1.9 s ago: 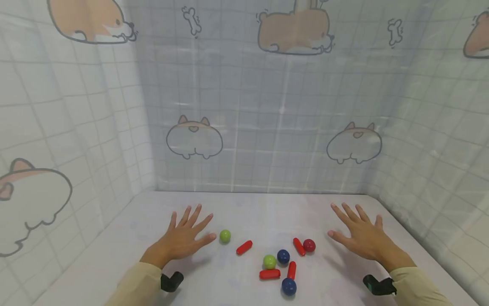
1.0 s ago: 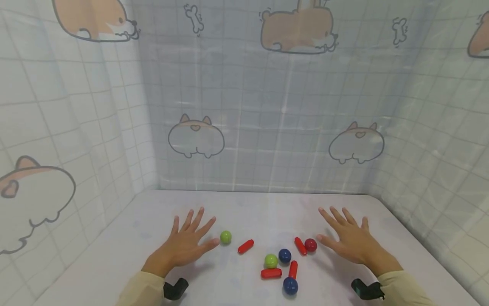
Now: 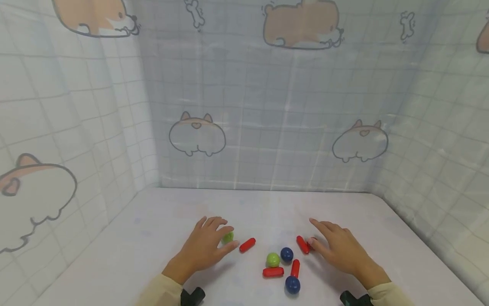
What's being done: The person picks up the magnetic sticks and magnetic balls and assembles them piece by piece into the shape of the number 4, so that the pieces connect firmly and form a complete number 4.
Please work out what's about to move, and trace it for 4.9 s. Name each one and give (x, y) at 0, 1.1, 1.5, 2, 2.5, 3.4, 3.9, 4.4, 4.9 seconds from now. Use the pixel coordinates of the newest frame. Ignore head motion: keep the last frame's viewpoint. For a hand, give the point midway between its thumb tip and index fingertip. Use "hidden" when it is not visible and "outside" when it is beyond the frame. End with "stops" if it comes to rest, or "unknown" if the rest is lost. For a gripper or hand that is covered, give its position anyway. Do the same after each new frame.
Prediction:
blue magnetic ball: (293, 285) (293, 285) (293, 285) (294, 286) (287, 282) (283, 278) (281, 276) (279, 275) (278, 273)
green magnetic ball: (273, 259) (273, 259) (273, 259) (273, 259) (269, 254) (266, 252) (263, 250) stops
left hand: (228, 239) (263, 255) (284, 279) (291, 289) (284, 287) (283, 285) (280, 283) (278, 283) (277, 280)
right hand: (304, 233) (294, 263) (291, 264) (290, 265) (288, 270) (287, 270) (288, 271) (288, 275) (287, 276)

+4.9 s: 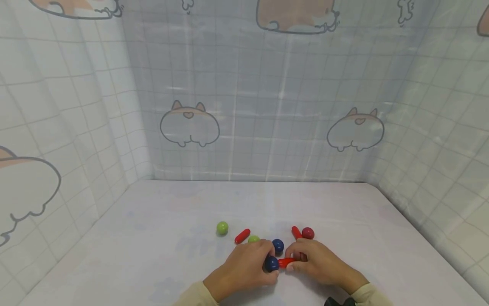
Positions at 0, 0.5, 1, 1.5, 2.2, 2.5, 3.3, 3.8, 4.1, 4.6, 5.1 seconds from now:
blue magnetic ball: (271, 263) (267, 260) (258, 244) (249, 235) (249, 234) (248, 234) (245, 235) (248, 235) (249, 235) (246, 231) (246, 230)
red magnetic stick: (287, 263) (287, 262) (286, 260) (288, 259) (289, 257) (290, 254) (286, 252) (284, 250) (279, 247) (269, 241) (259, 245)
left hand: (270, 271) (266, 265) (258, 248) (250, 234) (247, 234) (246, 235) (240, 234) (243, 232) (241, 232) (242, 228) (239, 227)
right hand: (280, 266) (282, 266) (281, 264) (282, 263) (283, 263) (281, 260) (277, 254) (274, 249) (270, 248) (261, 239) (252, 240)

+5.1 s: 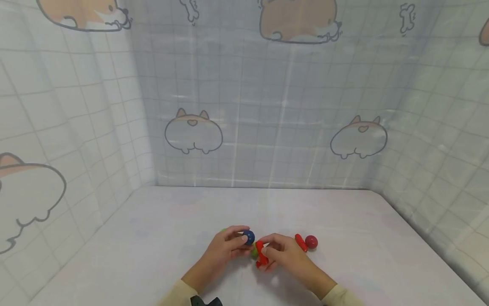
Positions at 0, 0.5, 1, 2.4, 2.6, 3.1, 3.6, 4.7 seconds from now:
red magnetic stick: (261, 253) (255, 258) (255, 262) (253, 265) (254, 265) (253, 265) stops
left hand: (241, 235) (239, 232) (241, 237) (243, 243) (243, 242) (243, 244) (246, 245) (247, 248)
right hand: (254, 249) (248, 255) (248, 260) (247, 262) (247, 263) (247, 263) (248, 261) (264, 238)

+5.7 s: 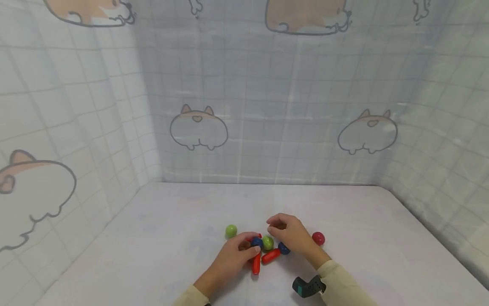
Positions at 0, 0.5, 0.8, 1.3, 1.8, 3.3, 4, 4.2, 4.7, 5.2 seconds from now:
green magnetic ball: (267, 243) (267, 245) (266, 244) (267, 243) (271, 237) (290, 236) (283, 250) (282, 253) (278, 259) (271, 270)
right hand: (262, 228) (258, 239) (258, 242) (259, 242) (262, 236) (282, 237) (277, 250) (276, 253) (269, 260) (263, 269)

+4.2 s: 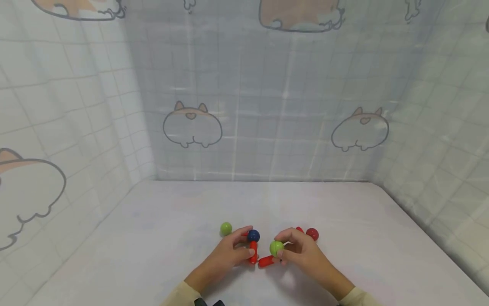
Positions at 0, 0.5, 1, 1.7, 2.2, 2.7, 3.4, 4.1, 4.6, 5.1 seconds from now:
green magnetic ball: (277, 248) (272, 254) (265, 265) (260, 268) (258, 270) stops
right hand: (271, 249) (263, 255) (258, 265) (253, 270) (250, 270) (251, 270) (251, 268) (250, 271) stops

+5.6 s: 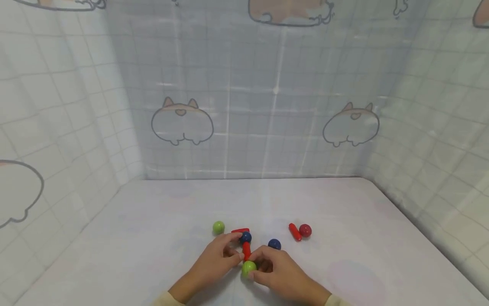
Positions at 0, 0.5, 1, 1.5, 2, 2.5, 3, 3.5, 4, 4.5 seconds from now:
blue magnetic ball: (245, 237) (245, 235) (245, 233) (244, 226) stops
red magnetic stick: (247, 252) (247, 245) (246, 242) (244, 237) stops
green magnetic ball: (249, 269) (250, 263) (248, 260) (244, 254) stops
red magnetic stick: hidden hidden hidden (259, 249) (259, 249) (259, 250) (266, 244) (267, 244) (268, 242) (270, 236)
left hand: (237, 249) (245, 259) (246, 261) (242, 257) stops
right hand: (241, 271) (244, 264) (244, 260) (261, 243) (273, 236) (257, 250) (262, 252) (264, 251) (266, 249) (268, 243)

